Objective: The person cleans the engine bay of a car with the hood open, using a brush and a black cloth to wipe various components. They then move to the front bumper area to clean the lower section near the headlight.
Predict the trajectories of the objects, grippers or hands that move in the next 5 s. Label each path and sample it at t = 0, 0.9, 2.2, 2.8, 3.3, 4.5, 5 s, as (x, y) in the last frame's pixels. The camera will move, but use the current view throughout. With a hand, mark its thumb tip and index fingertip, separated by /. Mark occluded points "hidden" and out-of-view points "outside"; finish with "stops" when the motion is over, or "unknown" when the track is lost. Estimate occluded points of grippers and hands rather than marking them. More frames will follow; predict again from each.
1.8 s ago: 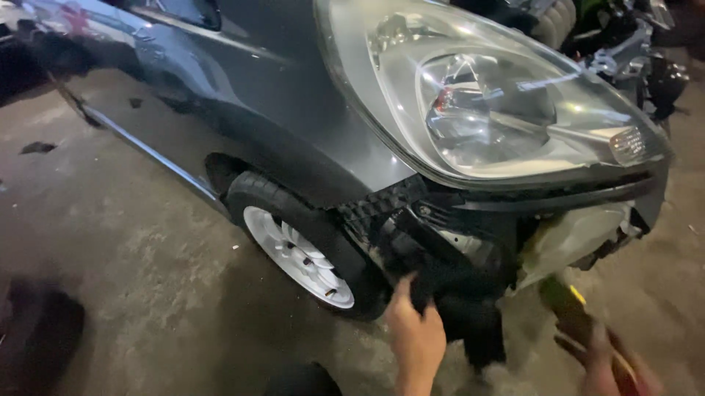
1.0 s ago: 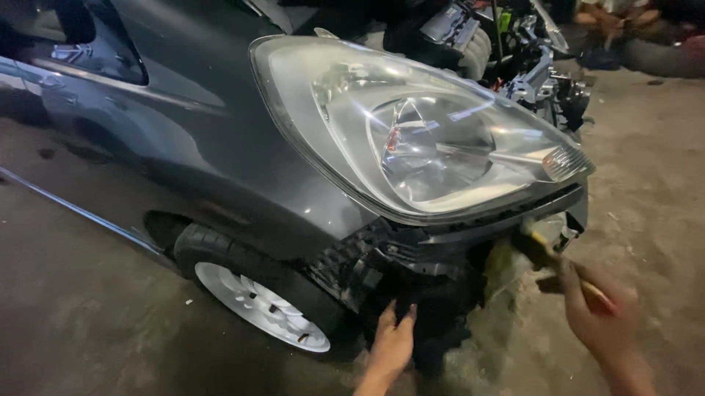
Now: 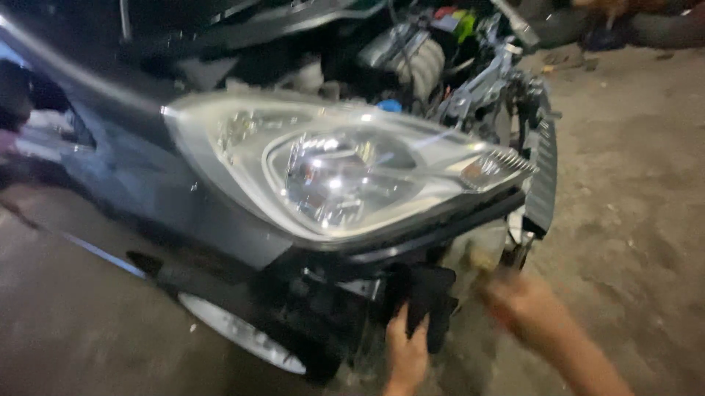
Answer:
black cloth: (424, 299) (428, 285) (407, 311) (390, 322) (406, 305) (401, 314) (476, 254)
yellow paintbrush with red handle tip: (490, 277) (494, 265) (456, 327) (510, 290) (473, 334) (474, 350) (551, 341)
left hand: (426, 316)/(417, 300) (434, 274)/(433, 267) (391, 321)/(386, 316) (356, 318)/(353, 323) (383, 317)/(370, 319) (350, 315)/(377, 299) (487, 289)/(487, 245)
right hand: (488, 289)/(480, 281) (504, 301)/(497, 269) (471, 350)/(464, 328) (518, 308)/(516, 317) (487, 329)/(483, 340) (492, 343)/(494, 347) (544, 376)/(540, 348)

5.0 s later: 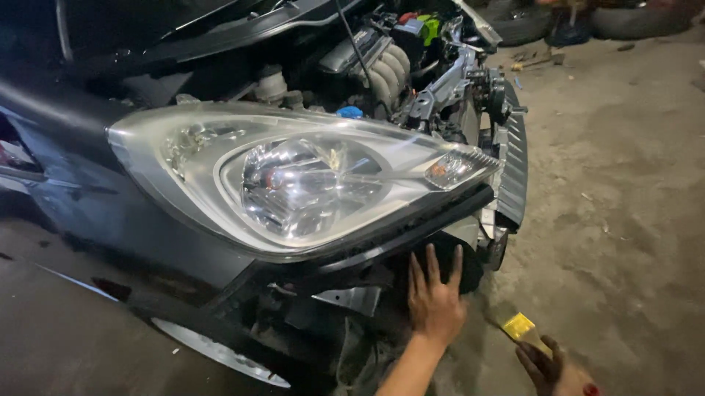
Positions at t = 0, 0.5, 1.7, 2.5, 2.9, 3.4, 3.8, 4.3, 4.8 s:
black cloth: (449, 260) (478, 247) (452, 327) (549, 203) (512, 129) (543, 103) (687, 75) (646, 99) (607, 148)
yellow paintbrush with red handle tip: (533, 341) (519, 347) (510, 330) (634, 111) outside outside outside outside (604, 71)
left hand: (463, 295)/(459, 250) (475, 290)/(485, 262) (460, 345)/(467, 362) (533, 177)/(529, 209) (490, 103)/(482, 137) (524, 81)/(518, 111) (646, 57)/(643, 99) (615, 91)/(614, 114) (582, 143)/(593, 173)
right hand: (527, 378)/(523, 348) (539, 373)/(516, 367) (519, 320)/(510, 330) (623, 99)/(594, 124) outside/(549, 23) outside/(579, 15) outside outside/(632, 10) (608, 59)/(595, 88)

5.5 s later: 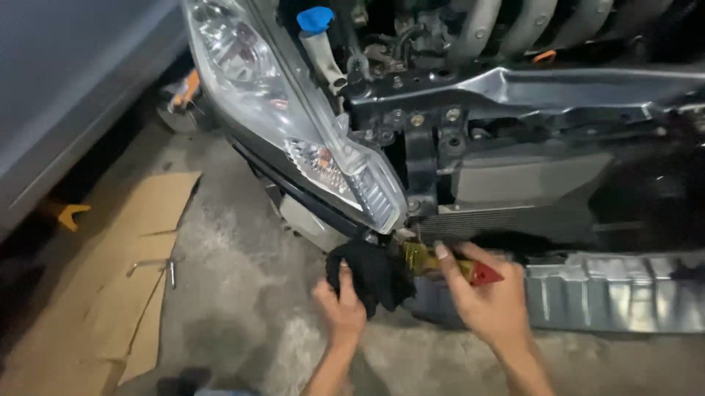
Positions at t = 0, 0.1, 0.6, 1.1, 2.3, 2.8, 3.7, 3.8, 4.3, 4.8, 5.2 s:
black cloth: (372, 275) (366, 272) (327, 265) (317, 289) (343, 293) (346, 300) (336, 286) (340, 290) (332, 288) (345, 296) (343, 292)
yellow paintbrush with red handle tip: (443, 265) (435, 269) (426, 312) (372, 312) (369, 343) (390, 336) (363, 337) (374, 343) (351, 336) (366, 358) (369, 351)
left hand: (342, 266)/(349, 289) (340, 267)/(336, 279) (296, 271)/(294, 262) (288, 287)/(294, 288) (318, 281)/(329, 282) (318, 288)/(325, 282) (311, 279)/(315, 281) (313, 279)/(321, 276) (318, 288)/(332, 279) stops
right hand: (440, 252)/(448, 266) (434, 253)/(451, 286) (417, 318)/(415, 311) (376, 316)/(381, 309) (364, 354)/(369, 351) (388, 352)/(384, 339) (368, 366)/(361, 345) (366, 362)/(373, 350) (360, 360)/(344, 326) (362, 362)/(370, 367) (363, 360)/(367, 357)

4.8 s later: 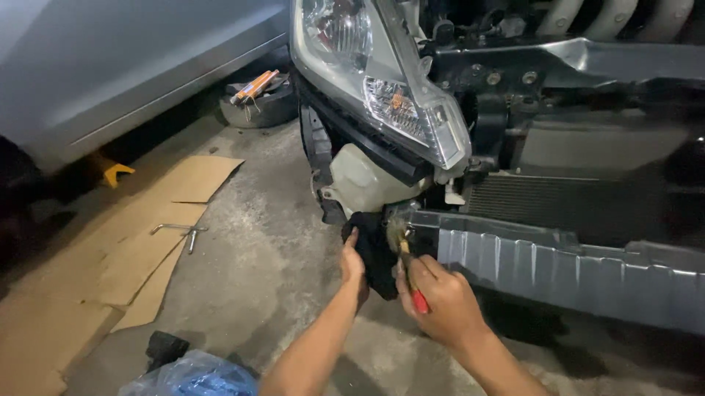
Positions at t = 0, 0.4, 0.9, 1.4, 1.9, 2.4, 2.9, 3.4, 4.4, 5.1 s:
black cloth: (374, 251) (372, 250) (375, 252) (377, 252) (391, 236) (411, 222) (424, 218) (418, 235) (403, 237) (383, 229)
yellow paintbrush with red handle tip: (407, 264) (412, 256) (419, 259) (435, 263) (472, 238) (549, 212) (540, 216) (575, 221) (596, 218) (483, 255)
left hand: (355, 230)/(364, 234) (353, 231)/(365, 236) (356, 231)/(361, 245) (354, 233)/(354, 243) (394, 246)/(390, 234) (420, 266)/(422, 229) (427, 248)/(426, 219) (424, 273)/(429, 248) (371, 211)/(368, 229) (352, 201)/(354, 198)
right hand: (402, 268)/(409, 274) (405, 263)/(408, 263) (411, 269)/(419, 268) (429, 262)/(436, 271) (471, 233)/(470, 237) (550, 207)/(556, 241) (539, 209)/(543, 234) (574, 214)/(577, 238) (584, 204)/(591, 240) (492, 257)/(493, 257)

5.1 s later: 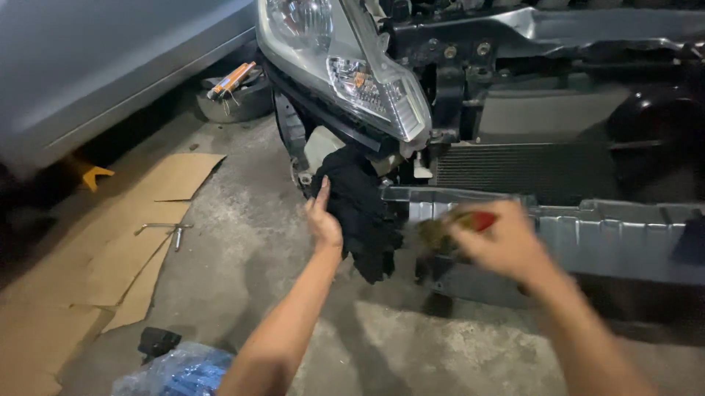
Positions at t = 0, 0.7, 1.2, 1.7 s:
black cloth: (359, 211) (382, 212) (384, 220) (430, 228)
yellow paintbrush with red handle tip: (452, 228) (454, 297) (479, 308) (589, 328)
left hand: (326, 185)/(330, 183) (364, 197)/(362, 194) (365, 206)/(369, 194) (454, 276)/(450, 251)
right hand: (459, 228)/(461, 228) (470, 308)/(472, 312) (481, 330)/(481, 312) (603, 334)/(593, 346)

